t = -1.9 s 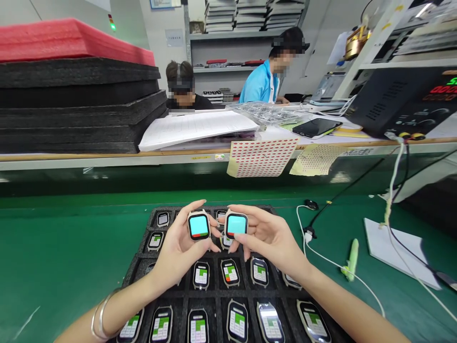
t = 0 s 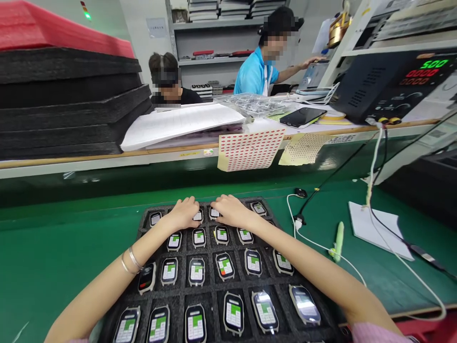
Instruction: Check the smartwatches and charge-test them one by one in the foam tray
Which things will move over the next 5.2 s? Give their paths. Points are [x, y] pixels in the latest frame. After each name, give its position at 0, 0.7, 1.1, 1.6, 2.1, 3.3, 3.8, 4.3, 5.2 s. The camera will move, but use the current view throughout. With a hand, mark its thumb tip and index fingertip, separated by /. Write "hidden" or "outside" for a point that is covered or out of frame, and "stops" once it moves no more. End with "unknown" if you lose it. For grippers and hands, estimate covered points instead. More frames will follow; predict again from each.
silver smartwatch: [197, 215] [181, 202] [185, 214] [191, 228] [183, 232] hidden hidden hidden [185, 229]
silver smartwatch: [214, 212] [216, 197] [217, 209] [226, 217] [224, 226] hidden hidden hidden [223, 221]
left hand: [199, 222]/[199, 213] [189, 213]/[188, 196] [186, 227]/[193, 204] [195, 230]/[202, 207] [190, 227]/[194, 200] unknown
right hand: [219, 218]/[213, 211] [215, 210]/[213, 189] [219, 221]/[212, 190] [223, 212]/[216, 201] [228, 224]/[215, 203] unknown

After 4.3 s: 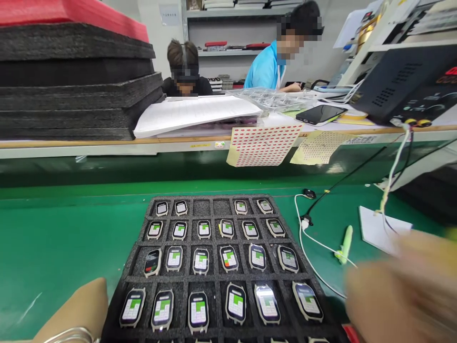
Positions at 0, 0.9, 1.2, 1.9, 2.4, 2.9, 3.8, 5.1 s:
silver smartwatch: hidden [198, 218] [197, 217] [192, 214] [189, 214] [187, 215] [199, 206] [199, 206]
silver smartwatch: hidden [234, 213] [233, 213] [229, 219] [228, 221] [223, 218] [219, 204] [219, 204]
silver smartwatch: [162, 208] [162, 208] [162, 208] [162, 208] [162, 208] [162, 208] [164, 205] [188, 195]
silver smartwatch: [181, 208] [181, 208] [181, 208] [181, 208] [181, 208] [181, 208] [181, 208] [222, 194]

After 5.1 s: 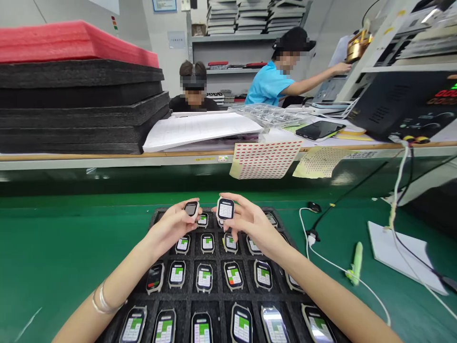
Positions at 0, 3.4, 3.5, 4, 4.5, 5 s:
silver smartwatch: [191, 209] hidden [139, 241] [203, 230] [194, 229] [197, 232]
silver smartwatch: [226, 210] [223, 239] [225, 236] [234, 229] [230, 228] [235, 234]
right hand: [225, 220]/[221, 195] [224, 249]/[215, 217] [226, 246]/[218, 214] [229, 225]/[223, 213] [231, 241]/[223, 209] [237, 228]/[226, 214]

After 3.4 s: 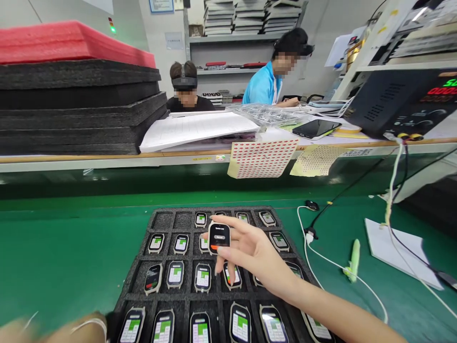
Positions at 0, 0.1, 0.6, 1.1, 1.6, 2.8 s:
silver smartwatch: hidden [135, 240] [200, 229] [190, 227] [193, 230] [172, 232]
silver smartwatch: [219, 237] [221, 234] [231, 228] [227, 227] [232, 232] [204, 231]
right hand: [220, 247]/[212, 216] [223, 244]/[214, 213] [226, 224]/[220, 212] [228, 239]/[220, 207] [233, 226]/[223, 213] [202, 248]/[196, 213]

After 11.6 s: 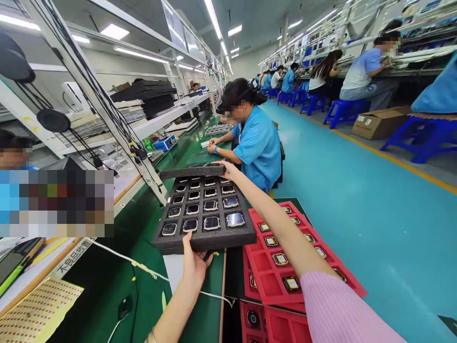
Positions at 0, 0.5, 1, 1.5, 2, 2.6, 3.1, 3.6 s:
stack of black foam watch trays: [204, 212] [201, 212] [203, 215] [205, 235] [212, 248] [222, 264] [224, 257] [225, 262]
left hand: [189, 233]/[198, 234] [189, 232]/[196, 234] [189, 236]/[197, 238] [190, 264]/[202, 270] [194, 291]/[207, 302] [203, 316]/[219, 324] outside [164, 248]/[172, 247]

